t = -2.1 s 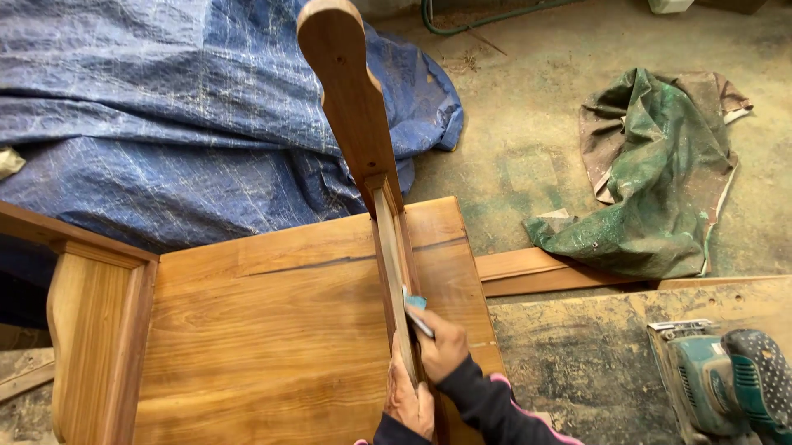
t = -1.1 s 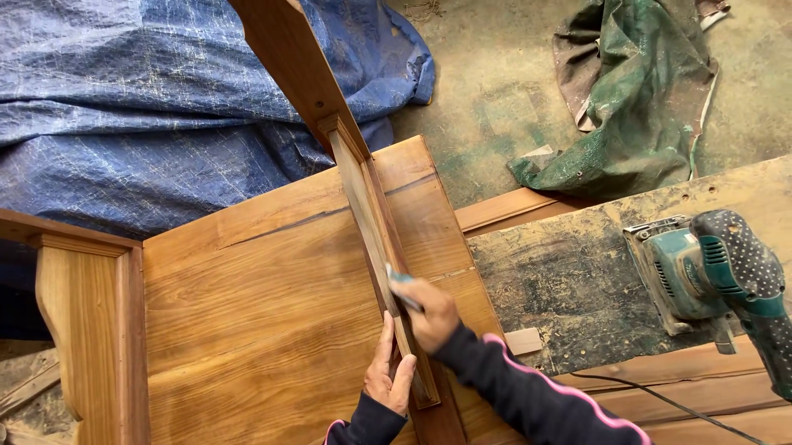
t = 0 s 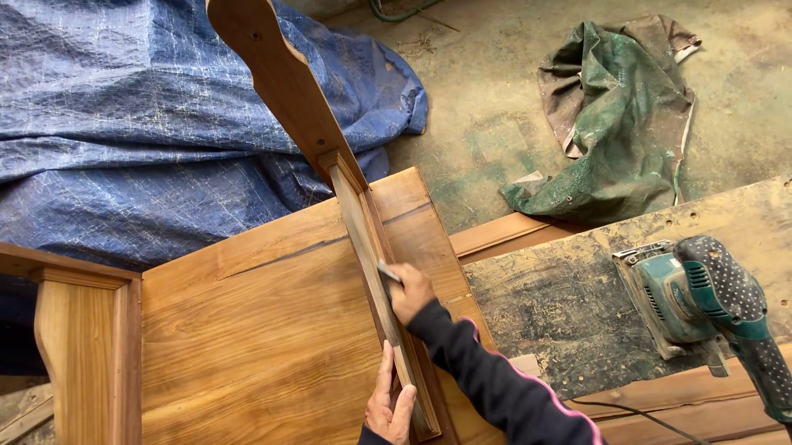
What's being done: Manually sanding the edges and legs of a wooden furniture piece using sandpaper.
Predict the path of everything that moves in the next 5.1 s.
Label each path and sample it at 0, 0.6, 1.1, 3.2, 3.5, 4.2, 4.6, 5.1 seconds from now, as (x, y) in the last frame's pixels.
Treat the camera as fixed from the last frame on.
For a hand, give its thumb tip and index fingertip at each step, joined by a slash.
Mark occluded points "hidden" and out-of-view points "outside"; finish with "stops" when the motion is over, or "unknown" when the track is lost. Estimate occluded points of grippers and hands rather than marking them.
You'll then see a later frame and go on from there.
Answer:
folded grey-blue sandpaper: (389, 272) (434, 421) (432, 400) (351, 162) (358, 186) (403, 338) (409, 370) (424, 406)
left hand: (410, 388)/(385, 348) (406, 388)/(378, 347) (419, 396)/(421, 387) unknown
right hand: (395, 287)/(386, 276) (430, 416)/(415, 408) (437, 418)/(423, 365) (367, 192)/(354, 174) (375, 214)/(360, 191) (415, 353)/(407, 346) (416, 384)/(411, 378) (425, 400)/(422, 394)

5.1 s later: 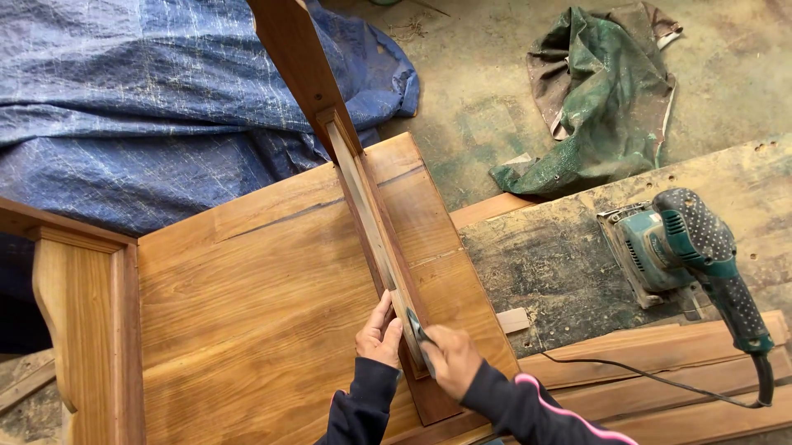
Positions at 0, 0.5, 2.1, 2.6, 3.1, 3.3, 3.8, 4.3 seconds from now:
folded grey-blue sandpaper: (421, 339) (422, 327) (384, 171) (372, 148) (382, 181) (410, 268) (429, 323) (460, 383)
right hand: (422, 333)/(419, 329) (426, 329)/(419, 321) (383, 174)/(384, 167) (371, 153)/(372, 146) (381, 187)/(383, 177) (408, 267)/(403, 257) (430, 324)/(424, 309) (461, 390)/(448, 379)

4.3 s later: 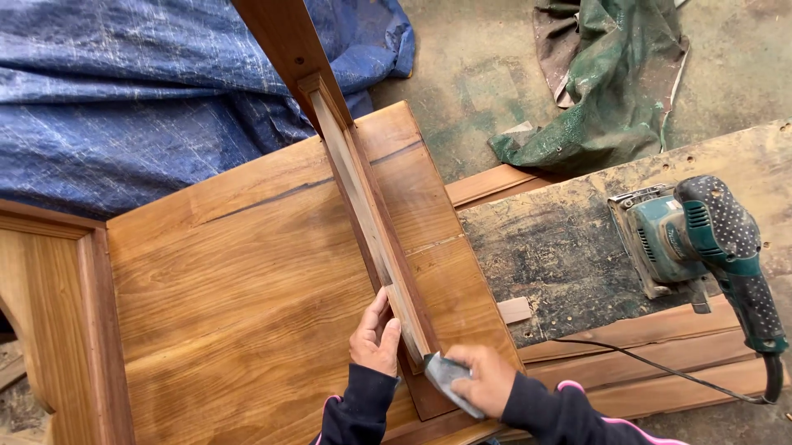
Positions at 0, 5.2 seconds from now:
folded grey-blue sandpaper: (452, 381) (410, 296)
right hand: (452, 388)/(439, 375) (417, 294)/(406, 276)

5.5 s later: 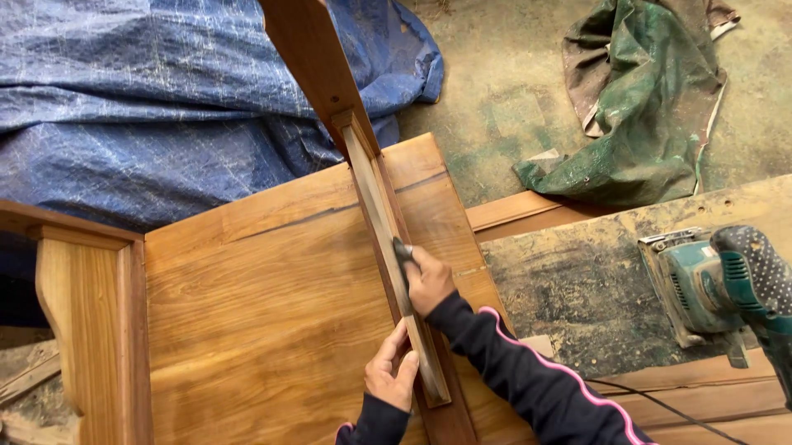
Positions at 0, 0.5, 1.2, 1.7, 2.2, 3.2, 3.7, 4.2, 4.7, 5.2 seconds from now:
folded grey-blue sandpaper: (403, 257) (410, 302) (404, 337) (393, 336) (411, 377) (358, 187) (380, 255) (345, 195) (352, 223) (370, 265)
left hand: (413, 355)/(403, 322) (410, 350)/(403, 318) (387, 310)/(403, 301) (386, 305)/(407, 300) (386, 316)/(405, 305) unknown
right hand: (409, 272)/(403, 257) (416, 318)/(410, 304) (420, 358)/(399, 340) (399, 360)/(388, 337) (427, 385)/(397, 369) (377, 199)/(358, 189) (394, 266)/(376, 247) (359, 213)/(342, 199) (373, 245)/(350, 229) (392, 287)/(366, 268)

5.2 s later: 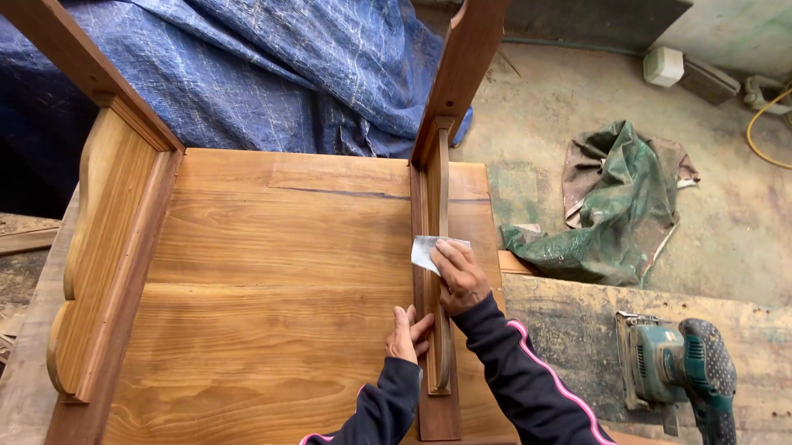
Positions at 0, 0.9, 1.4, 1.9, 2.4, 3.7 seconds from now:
folded grey-blue sandpaper: (436, 253) (431, 319) (439, 322) (448, 338) (448, 330) (435, 385)
left hand: (395, 311)/(411, 308) (387, 300)/(413, 302) (402, 310)/(414, 310) (401, 305)/(419, 306) (400, 304)/(428, 308) (400, 304)/(431, 312)
right hand: (446, 280)/(434, 255) (442, 341)/(434, 318) (436, 348)/(431, 327) (446, 359)/(447, 335) (440, 343)/(439, 319) (442, 403)/(431, 389)

